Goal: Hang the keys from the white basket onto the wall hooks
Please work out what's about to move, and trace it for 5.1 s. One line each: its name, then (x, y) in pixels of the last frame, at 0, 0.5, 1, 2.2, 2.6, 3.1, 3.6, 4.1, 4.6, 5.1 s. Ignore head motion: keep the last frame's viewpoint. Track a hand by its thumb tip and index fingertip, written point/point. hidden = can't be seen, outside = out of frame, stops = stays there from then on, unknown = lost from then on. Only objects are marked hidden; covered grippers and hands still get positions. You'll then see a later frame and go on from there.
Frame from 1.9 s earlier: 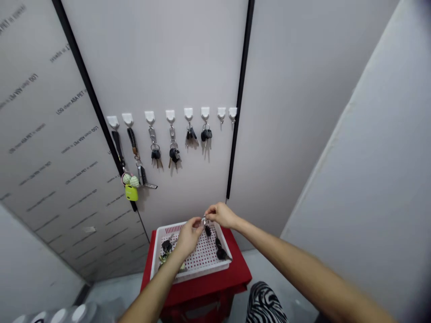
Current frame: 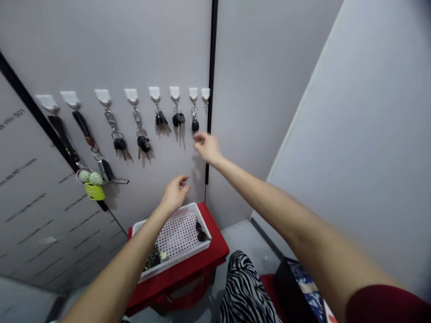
keychain with neon green fob and pale charms: (90, 180) (90, 180) (90, 180) (90, 180) (90, 180) (90, 180) (90, 180) (98, 174) (34, 156) (18, 126)
black car fob with braided strap: (101, 161) (101, 161) (101, 161) (101, 161) (101, 161) (101, 161) (101, 161) (106, 159) (37, 134) (15, 123)
small key bunch on silver clip: (119, 140) (119, 140) (119, 140) (119, 140) (119, 140) (119, 140) (119, 140) (112, 137) (79, 124) (164, 233)
dark round-headed key bunch: (201, 234) (200, 231) (200, 229) (209, 112) (209, 119) stops
right hand: (197, 147)/(194, 143) (198, 229)/(198, 226) (194, 219)/(193, 220) (213, 104)/(211, 104) (214, 106)/(211, 106) (155, 145)/(161, 107) (115, 149)/(117, 132) (105, 130)/(110, 138) (67, 105)/(78, 118) (160, 217)/(158, 220)

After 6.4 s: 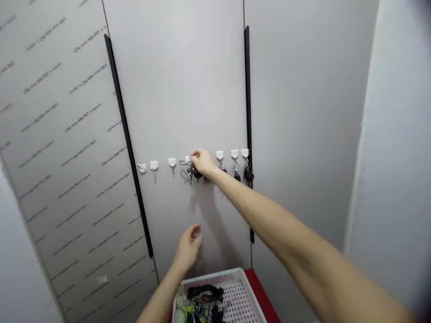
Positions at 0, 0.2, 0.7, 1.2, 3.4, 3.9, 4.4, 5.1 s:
large key bunch on silver clip: (194, 170) (210, 232) (225, 289) (225, 289) hidden hidden hidden hidden
bunch of short black keys: (208, 176) (208, 176) (211, 175) (208, 166) hidden hidden hidden hidden
bunch of long black-headed keys: (223, 170) (223, 170) (224, 175) (213, 202) hidden hidden hidden hidden
dark round-headed key bunch: (249, 175) (249, 175) (249, 175) (249, 175) (246, 163) (239, 157) (271, 181) outside
left hand: (199, 236)/(199, 228) (184, 215)/(184, 209) (208, 181)/(208, 179) (200, 165)/(201, 167) unknown
right hand: (194, 160)/(191, 161) (202, 213)/(199, 215) (227, 175)/(225, 168) (221, 202)/(213, 204) (240, 158)/(244, 163) (238, 151)/(242, 155) (261, 173)/(264, 183) (217, 227)/(221, 256)

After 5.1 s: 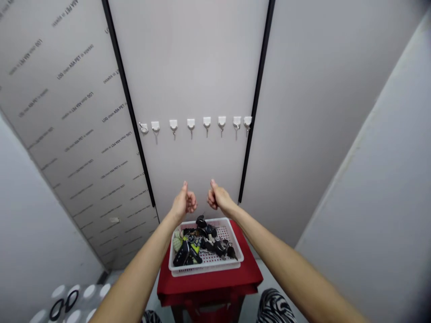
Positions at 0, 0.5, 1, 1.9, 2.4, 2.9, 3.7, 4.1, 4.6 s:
black car fob with braided strap: (183, 252) (183, 252) (183, 252) (195, 243) (200, 243) (179, 208) (139, 153) (142, 162) (147, 164)
left hand: (186, 184)/(193, 204) (184, 178)/(193, 201) (181, 238)/(183, 235) (198, 248)/(198, 236) (200, 239)/(199, 232) (180, 195)/(182, 196) (142, 128)/(144, 133) (144, 144)/(145, 148) (144, 143)/(145, 148)
right hand: (213, 181)/(213, 202) (205, 176)/(204, 197) (197, 233)/(193, 230) (200, 231)/(195, 247) (201, 225)/(199, 225) (179, 204)/(178, 202) (139, 136)/(141, 139) (139, 151)/(141, 155) (141, 150)/(142, 153)

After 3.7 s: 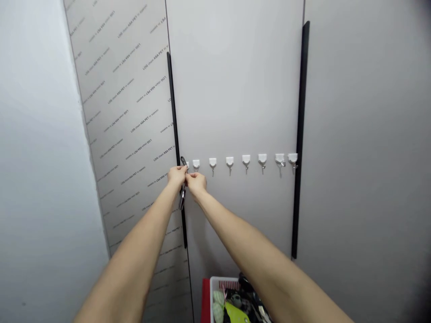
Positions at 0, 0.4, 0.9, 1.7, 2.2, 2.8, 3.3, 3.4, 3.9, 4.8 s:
keychain with neon green fob and pale charms: (230, 310) (230, 310) (230, 310) (230, 310) (230, 310) (240, 322) (245, 310) (248, 308) (253, 313) (232, 273)
black car fob with braided strap: (182, 190) (184, 200) (187, 201) stops
left hand: (188, 167)/(188, 171) (188, 182)/(188, 186) (188, 181)/(188, 185) (189, 182)/(189, 187) (198, 221)/(196, 215) (229, 304)/(231, 291) (231, 281)/(226, 273) (230, 278)/(226, 270) (242, 280)/(239, 273) (230, 244)/(229, 235)
right hand: (185, 175)/(185, 178) (183, 189)/(184, 193) (184, 187)/(184, 190) (190, 182)/(187, 176) (213, 226)/(209, 220) (247, 322)/(245, 317) outside/(250, 307) outside/(254, 304) (251, 264)/(250, 272) (224, 218)/(224, 218)

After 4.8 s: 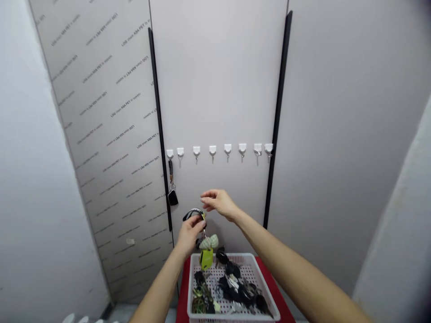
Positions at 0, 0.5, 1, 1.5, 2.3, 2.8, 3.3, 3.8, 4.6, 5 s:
keychain with neon green fob and pale charms: (206, 246) (193, 246) (181, 202) (184, 205) (183, 201) stops
small key bunch on silver clip: hidden hidden hidden hidden hidden hidden hidden hidden (218, 279) (217, 268)
left hand: (206, 222)/(207, 216) (195, 217)/(197, 211) (182, 179)/(182, 174) (183, 182)/(185, 178) (206, 265)/(209, 255) (206, 272)/(211, 256) (207, 274)/(215, 268) (206, 273)/(213, 266) (204, 272)/(210, 265) (219, 271)/(221, 263)
right hand: (202, 200)/(202, 200) (188, 197)/(189, 196) (176, 158)/(181, 157) (176, 163)/(181, 163) (225, 256)/(223, 250) (221, 267)/(218, 267) (231, 270)/(230, 270) (220, 275)/(215, 271) (216, 283)/(214, 275) (220, 257)/(218, 260)

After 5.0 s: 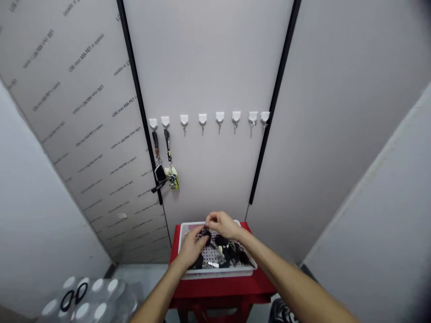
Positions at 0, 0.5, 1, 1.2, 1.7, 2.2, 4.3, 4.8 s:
small key bunch on silver clip: (205, 233) (196, 214) (183, 147) (184, 145) (185, 151) stops
left hand: (206, 236)/(209, 229) (199, 205)/(200, 212) (182, 154)/(181, 144) (181, 149)/(182, 140) (180, 183)/(182, 176) (203, 242)/(209, 239) unknown
right hand: (207, 225)/(206, 228) (197, 200)/(196, 203) (183, 135)/(182, 137) (184, 132)/(183, 133) (199, 176)/(197, 177) (223, 242)/(219, 232) (199, 258)/(192, 246) (223, 236)/(222, 236)

